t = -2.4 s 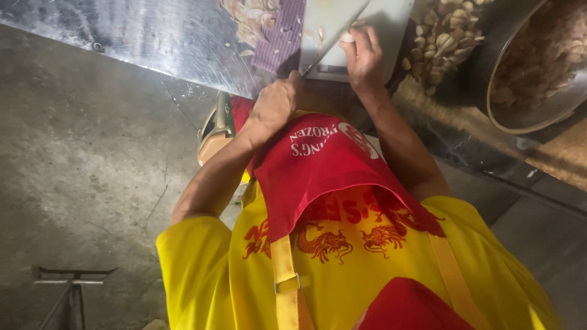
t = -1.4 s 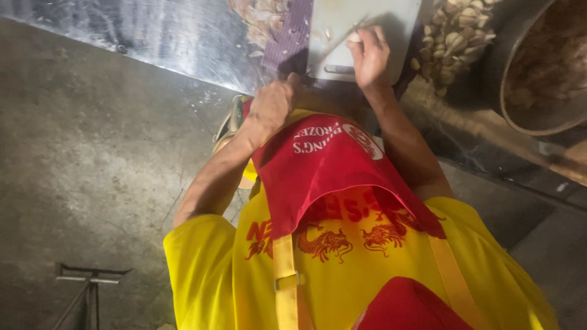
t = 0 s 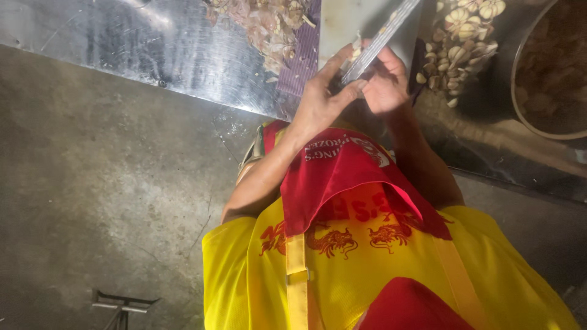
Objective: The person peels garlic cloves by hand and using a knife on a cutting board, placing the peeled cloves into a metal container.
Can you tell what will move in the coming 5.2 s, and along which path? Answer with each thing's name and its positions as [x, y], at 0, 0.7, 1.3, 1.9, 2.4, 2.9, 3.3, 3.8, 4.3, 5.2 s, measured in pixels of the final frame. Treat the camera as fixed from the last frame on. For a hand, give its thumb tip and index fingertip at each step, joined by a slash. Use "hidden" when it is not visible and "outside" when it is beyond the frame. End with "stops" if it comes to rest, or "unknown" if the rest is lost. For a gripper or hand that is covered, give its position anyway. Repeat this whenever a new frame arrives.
long kitchen knife: [371, 53] [336, 73] [352, 65] [369, 64] [351, 63] [376, 68] [366, 66] [342, 59] [355, 64] [347, 40]
garlic bulb: [357, 51] [356, 66] [356, 69] [358, 64] [355, 67] [355, 67] [355, 67] [355, 66] [357, 74] hidden
left hand: [362, 87]/[351, 45] [335, 73]/[343, 60] [351, 86]/[350, 57] [354, 94]/[349, 58] [349, 83]/[350, 57] [357, 96]/[351, 55] [351, 93]/[352, 66] [336, 74]/[337, 56] [348, 88]/[347, 60] [301, 74]/[303, 67]
right hand: [369, 70]/[365, 43] [368, 61]/[359, 54] [364, 69]/[359, 57] [357, 74]/[361, 52] [353, 69]/[352, 52] [361, 74]/[361, 43] [360, 81]/[360, 46] [359, 72]/[353, 55] [360, 75]/[351, 65] unknown

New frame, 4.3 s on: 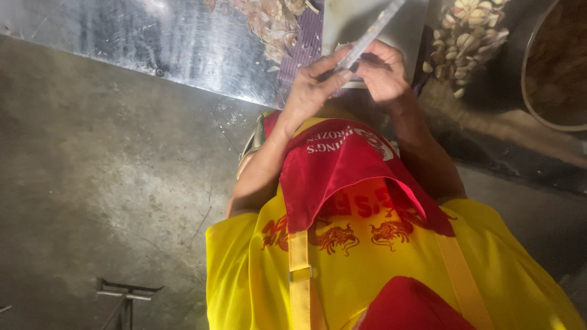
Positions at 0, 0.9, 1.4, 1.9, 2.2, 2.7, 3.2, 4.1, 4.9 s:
long kitchen knife: [356, 52] [347, 26] [265, 6] [265, 26] [343, 74] [281, 35] [324, 31] [346, 52] [351, 39]
garlic bulb: hidden hidden hidden hidden hidden hidden [393, 32] hidden [373, 30]
left hand: [349, 77]/[347, 48] [300, 64]/[302, 56] [251, 54]/[255, 49] [272, 62]/[275, 59] [302, 106]/[309, 99] [267, 79]/[269, 64] [309, 85]/[313, 72] [321, 93]/[328, 85] [327, 80]/[328, 68]

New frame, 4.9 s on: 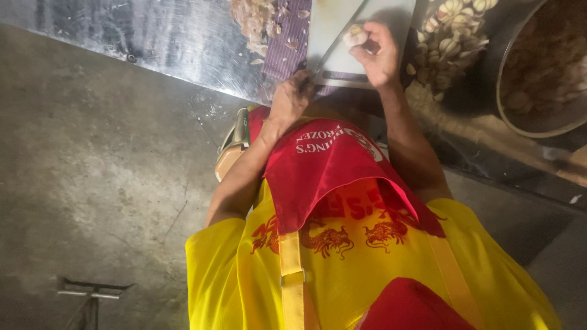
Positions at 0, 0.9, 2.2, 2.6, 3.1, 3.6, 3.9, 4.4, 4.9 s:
long kitchen knife: [334, 44] [334, 44] [353, 40] [352, 36] [351, 37] [343, 31] [355, 30] [339, 50] [345, 43]
garlic bulb: [355, 37] [360, 35] [357, 28] [352, 29] [348, 34] [346, 34] [346, 49] [351, 48] [345, 56]
left hand: [309, 83]/[310, 71] [310, 89]/[312, 76] [314, 86]/[315, 76] [319, 81]/[319, 73] [322, 78]/[322, 70] [332, 59]/[327, 41] [328, 71]/[329, 72] [306, 92]/[303, 89] [311, 84]/[311, 83]
right hand: [352, 50]/[363, 26] [363, 42]/[370, 19] [360, 34]/[365, 18] [355, 38]/[363, 21] [352, 42]/[359, 28] [347, 42]/[354, 25] [345, 58]/[351, 42] stops

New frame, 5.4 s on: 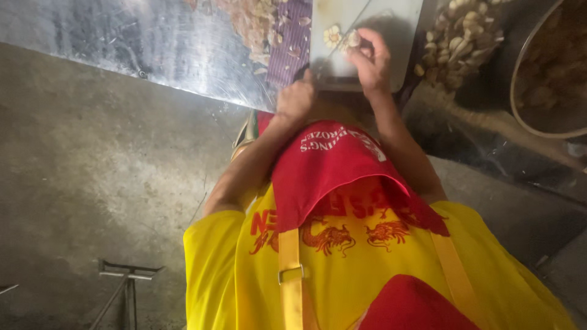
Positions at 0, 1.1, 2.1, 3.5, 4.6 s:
long kitchen knife: [338, 44] [284, 44] [322, 88] [362, 58] [327, 51]
garlic bulb: [351, 40] [366, 44] [353, 68] [348, 65] [350, 61]
garlic bulb end slice: [332, 37] [301, 21] stops
left hand: [310, 81]/[306, 76] [297, 96]/[278, 58] [329, 77]/[339, 59] [343, 94]/[339, 55] [324, 70]/[321, 49]
right hand: [352, 54]/[356, 36] [372, 51]/[371, 30] [363, 59]/[356, 46] [352, 69]/[348, 45] [360, 60]/[354, 41]

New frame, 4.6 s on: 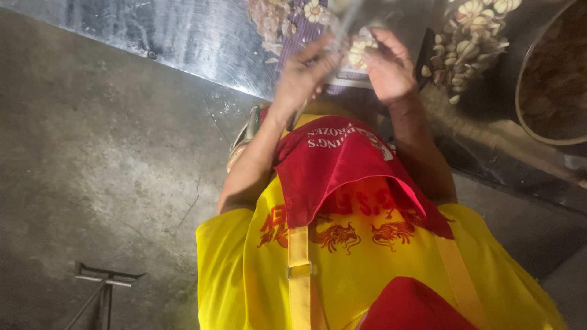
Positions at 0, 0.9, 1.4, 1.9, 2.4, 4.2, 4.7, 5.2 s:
long kitchen knife: [338, 41] [314, 36] [359, 47] [373, 56] [333, 41] [324, 62] outside [292, 8]
garlic bulb: [360, 52] [359, 61] [358, 65] [357, 64] [358, 60] [424, 40] hidden hidden
left hand: [333, 61]/[332, 39] [325, 38]/[313, 18] [349, 70]/[350, 44] [349, 86]/[350, 54] [334, 56]/[331, 36] [291, 76]/[298, 72] [222, 23]/[227, 22] [289, 69]/[291, 65]
right hand: [371, 53]/[366, 32] [359, 66]/[354, 48] [355, 70]/[350, 56] [357, 70]/[347, 54] [361, 63]/[356, 46] [421, 65]/[427, 56] unknown

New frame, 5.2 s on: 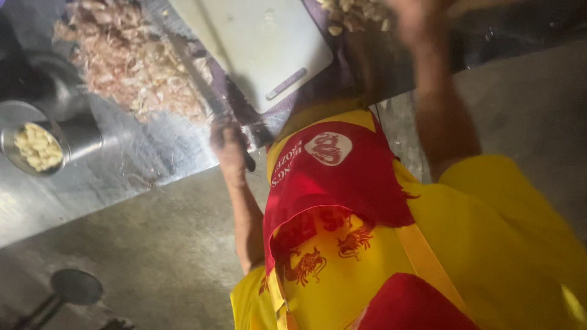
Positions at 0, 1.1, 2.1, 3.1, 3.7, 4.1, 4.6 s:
long kitchen knife: [200, 82] [269, 56] [272, 52] [265, 73] [267, 67] [258, 74] [248, 78]
garlic bulb: hidden [265, 42] [263, 48] [268, 43] [276, 36] [272, 39] [258, 58]
garlic bulb end slice: hidden hidden hidden [257, 48] [257, 48] [256, 48] [236, 72]
left hand: [230, 123]/[232, 118] [269, 116]/[262, 103] [272, 97]/[265, 92] [273, 130]/[258, 109] [267, 121]/[262, 116] [266, 121]/[261, 110] [256, 95]/[240, 74]
right hand: [330, 22]/[333, 5] [271, 49]/[265, 35] [268, 55]/[266, 42] [277, 49]/[264, 37] [278, 43]/[273, 27] [280, 45]/[270, 31] [266, 70]/[253, 55]

